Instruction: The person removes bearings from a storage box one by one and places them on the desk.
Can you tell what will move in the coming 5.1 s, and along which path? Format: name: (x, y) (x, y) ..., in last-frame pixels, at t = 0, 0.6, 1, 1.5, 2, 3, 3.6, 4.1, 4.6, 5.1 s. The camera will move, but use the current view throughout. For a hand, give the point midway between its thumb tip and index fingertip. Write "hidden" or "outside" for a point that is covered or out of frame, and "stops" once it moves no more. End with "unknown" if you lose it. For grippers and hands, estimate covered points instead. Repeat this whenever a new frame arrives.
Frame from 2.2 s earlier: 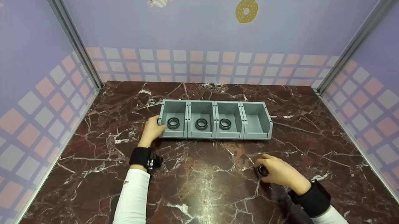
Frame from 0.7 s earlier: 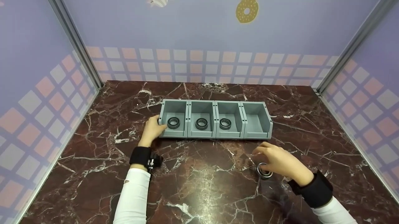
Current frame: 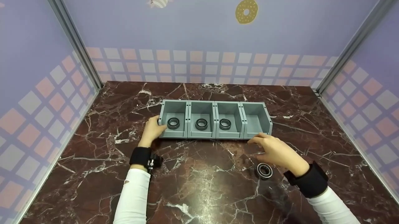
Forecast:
right hand: (250, 147) (244, 138) (239, 131) (234, 122) (229, 117) (220, 117) (219, 118) (219, 119) (220, 124) (221, 124)

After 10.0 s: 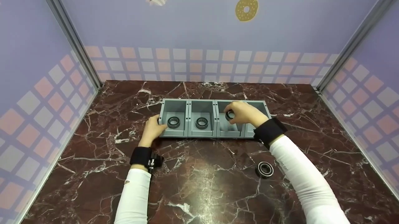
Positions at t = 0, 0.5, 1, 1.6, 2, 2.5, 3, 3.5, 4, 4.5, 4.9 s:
black ring bearing: (231, 115) (231, 117) (232, 121) (233, 128) (233, 134) (235, 141) (235, 149) (234, 155) (234, 160) (234, 165) (233, 169)
right hand: (225, 115) (225, 118) (226, 122) (228, 129) (228, 133) (229, 142) (230, 149) (230, 155) (232, 160) (231, 165) (231, 168)

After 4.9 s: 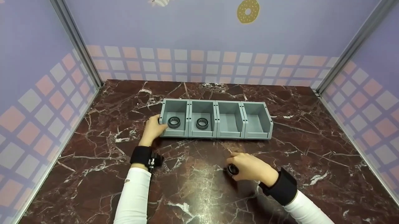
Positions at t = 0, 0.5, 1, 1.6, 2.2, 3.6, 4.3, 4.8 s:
right hand: (230, 169) (230, 170) (229, 171) (229, 171) (229, 171) (241, 149) (258, 140) (267, 134)

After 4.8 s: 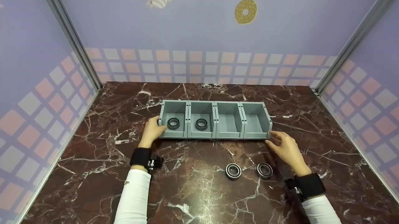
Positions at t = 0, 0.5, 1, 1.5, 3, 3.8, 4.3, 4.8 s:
right hand: (266, 134) (270, 128) (267, 123) (263, 120) stops

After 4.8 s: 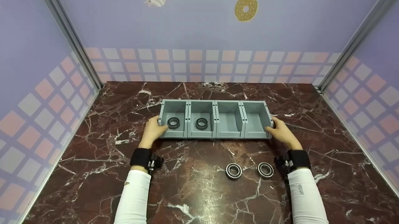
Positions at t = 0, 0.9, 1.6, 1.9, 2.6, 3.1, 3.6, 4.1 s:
left hand: (163, 119) (163, 116) (162, 114) (162, 113) (168, 112) (175, 114) (186, 116) (194, 120)

